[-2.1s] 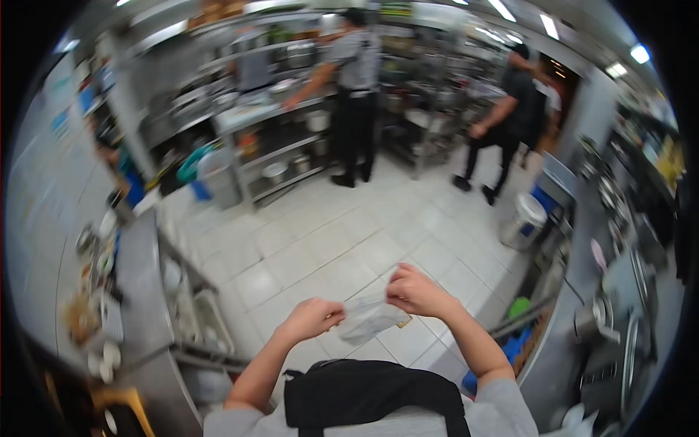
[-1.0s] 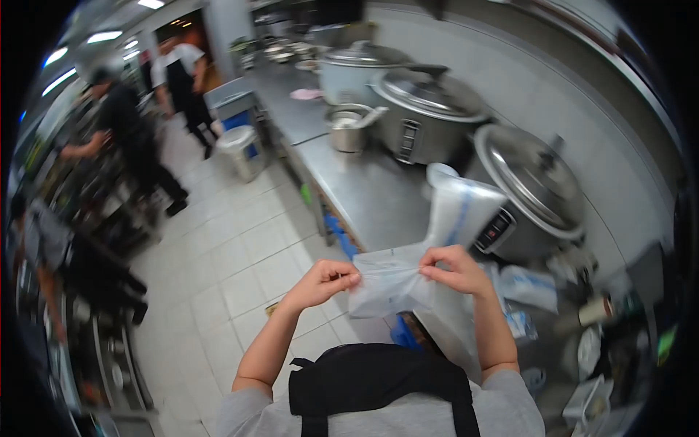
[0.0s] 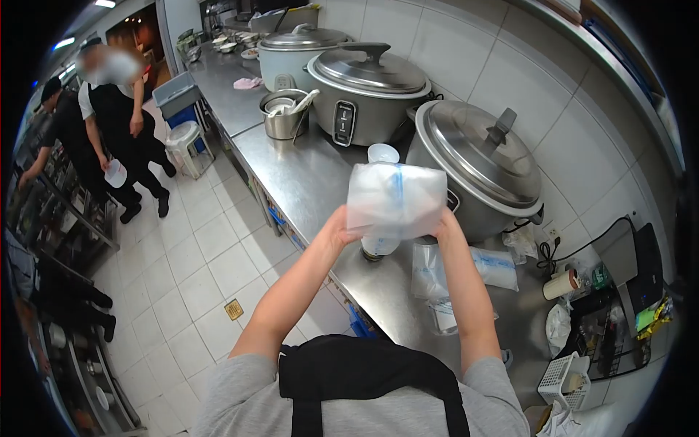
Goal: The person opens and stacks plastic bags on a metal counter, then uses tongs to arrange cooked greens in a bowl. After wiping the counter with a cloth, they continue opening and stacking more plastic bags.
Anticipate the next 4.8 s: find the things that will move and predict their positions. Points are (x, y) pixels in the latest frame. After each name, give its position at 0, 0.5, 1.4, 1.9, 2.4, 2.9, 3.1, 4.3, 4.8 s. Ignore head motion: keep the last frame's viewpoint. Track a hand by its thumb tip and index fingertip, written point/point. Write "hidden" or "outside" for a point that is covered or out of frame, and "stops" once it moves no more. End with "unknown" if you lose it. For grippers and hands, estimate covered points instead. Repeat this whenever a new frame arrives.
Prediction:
clear plastic bag with blue print: (427, 271) (427, 271) (439, 263) (348, 289) (296, 278) (226, 250) (198, 268) (197, 372) (188, 342)
blue-grey cloth: (507, 357) (507, 357) (507, 357) (507, 357) (492, 372) (500, 364) stops
left hand: (370, 194)/(380, 194) (365, 211)/(365, 215) (343, 275)/(344, 272) (341, 273)/(365, 284) (300, 252)/(307, 243) (209, 235)/(212, 226) (187, 253)/(188, 243) (211, 297)/(211, 300) (220, 287)/(221, 289)
right hand: (413, 187)/(409, 188) (397, 209)/(399, 217) (412, 260)/(418, 253) (336, 337)/(337, 334) (493, 359)/(504, 353) (344, 298)/(339, 295) (261, 288)/(252, 294) (247, 279)/(251, 280) (248, 273)/(253, 270)

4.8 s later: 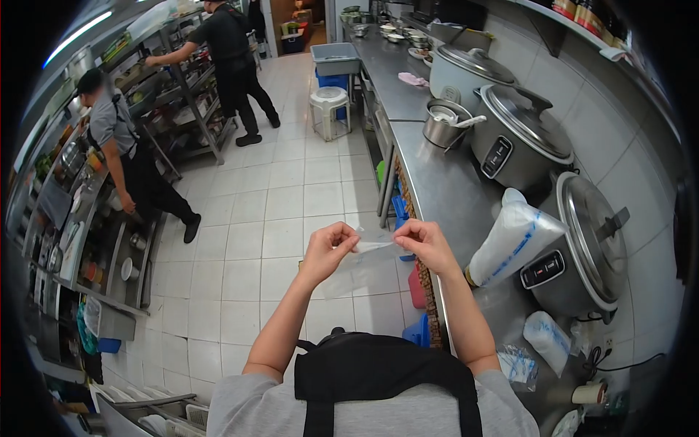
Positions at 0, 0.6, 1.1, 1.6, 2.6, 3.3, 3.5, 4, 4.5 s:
clear plastic bag with blue print: (371, 258) (429, 261) (500, 301) (490, 313) (517, 267) (509, 245) (517, 242) (521, 243) (515, 239)
left hand: (359, 236)/(357, 239) (423, 261)/(414, 254) (500, 278)/(477, 285) (514, 281)/(487, 283) (507, 199)/(515, 204) (483, 243)/(484, 246) (505, 240)/(505, 219) (535, 209)/(531, 191) (512, 255)/(505, 223)
right hand: (393, 237)/(398, 237) (442, 255)/(444, 254) (536, 291)/(534, 296) (527, 294)/(528, 281) (548, 226)/(544, 223) (519, 252)/(517, 256) (541, 250)/(536, 239) (521, 252)/(528, 237) (493, 263)/(513, 256)

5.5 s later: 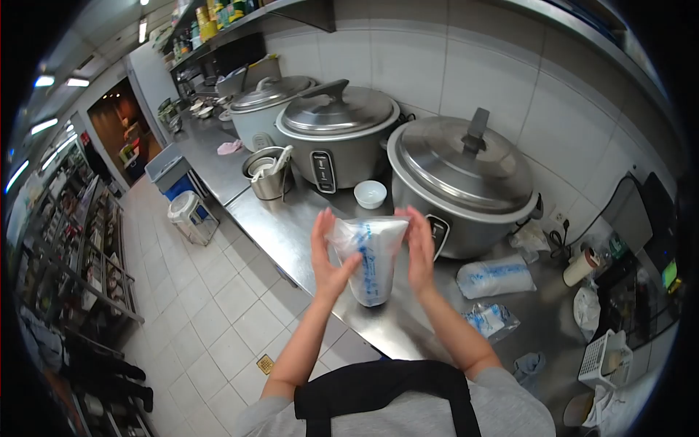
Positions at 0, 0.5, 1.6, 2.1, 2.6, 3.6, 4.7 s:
clear plastic bag with blue print: hidden hidden hidden hidden hidden (509, 345) (366, 335)
packet of plastic bags: (490, 321) (490, 321) (490, 321) (493, 327) (507, 340) (510, 322) (470, 338)
blue-grey cloth: (529, 367) (529, 367) (530, 378) (527, 383) stops
left hand: (351, 241)/(338, 218) (337, 219)/(336, 197) (381, 345)/(387, 335) (448, 340)/(468, 328) (481, 344)/(484, 338) (476, 339)/(484, 326) (344, 306)/(348, 306)
right hand: (402, 239)/(403, 217) (394, 233)/(402, 212) (522, 380)/(533, 375) (461, 344)/(467, 337) (480, 346)/(481, 345) (540, 333)/(538, 333) (405, 329)/(397, 311)

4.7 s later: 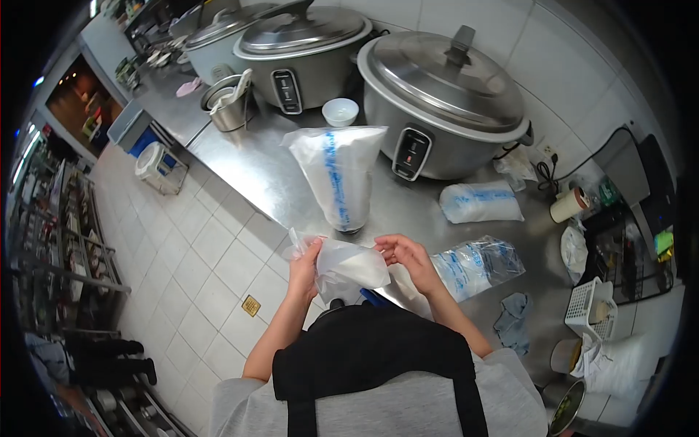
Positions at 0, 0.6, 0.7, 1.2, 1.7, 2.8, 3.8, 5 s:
clear plastic bag with blue print: (344, 268) (305, 279) (314, 285) (333, 277) (338, 257) (352, 187) (340, 169) (337, 170)
left hand: (317, 235)/(323, 235) (284, 250)/(262, 218) (306, 255)/(305, 231) (332, 249)/(336, 239) (335, 243)/(324, 239) (305, 137)/(318, 143) (322, 201)/(321, 202) (398, 246)/(412, 260)
right hand: (388, 258)/(377, 238) (331, 248)/(337, 247) (328, 250)/(335, 249) (347, 249)/(361, 242) (365, 241)/(366, 233) (377, 144)/(363, 143) (376, 188)/(374, 190) (430, 269)/(432, 263)

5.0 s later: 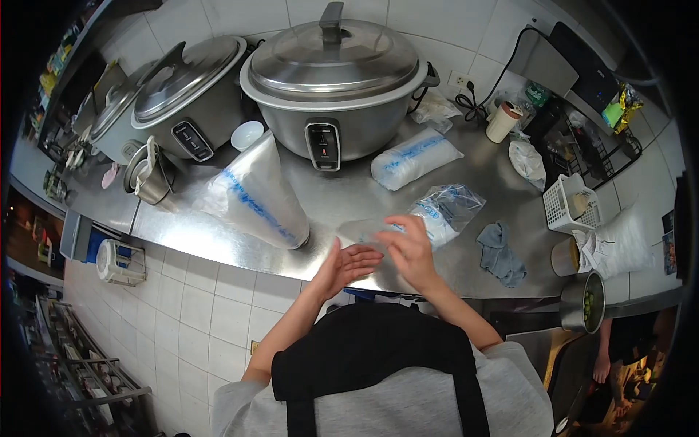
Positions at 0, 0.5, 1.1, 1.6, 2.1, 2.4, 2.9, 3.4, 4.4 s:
clear plastic bag with blue print: (366, 235) (319, 277) (302, 278) (270, 270) (291, 285) (288, 282) (270, 243) (251, 188) (257, 186)
left hand: (346, 239)/(368, 245) (339, 248)/(350, 243) (309, 256)/(305, 245) (257, 270)/(260, 274) (286, 276)/(278, 269) (292, 276)/(283, 276) (211, 202)/(223, 211) (218, 193)/(228, 188) (255, 213)/(256, 216)
right hand: (385, 246)/(384, 240) (356, 275)/(347, 258) (309, 246)/(319, 239) (307, 252)/(307, 248) (299, 251)/(305, 252) (301, 247)/(297, 239) (289, 144)/(287, 147) (263, 153)/(255, 156) (284, 183)/(287, 186)

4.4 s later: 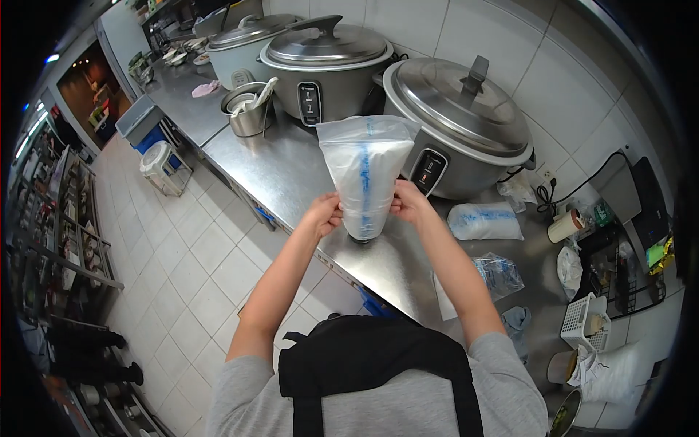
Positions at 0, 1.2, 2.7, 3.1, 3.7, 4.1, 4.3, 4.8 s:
packet of plastic bags: (483, 281) (483, 281) (483, 281) (483, 281) (487, 285) (499, 298) (492, 310) (491, 313)
left hand: (345, 194)/(345, 197) (350, 227)/(339, 218) (365, 215)/(354, 199) (348, 252)/(346, 236) (450, 282)/(459, 275) (460, 304)/(470, 296) (453, 316)/(467, 307) (450, 318)/(465, 311)
right hand: (383, 184)/(385, 188) (381, 226)/(385, 220) (363, 219)/(390, 194) (475, 262)/(482, 251) (486, 308)/(491, 305) (463, 315)/(464, 316) (483, 349)/(482, 349) outside

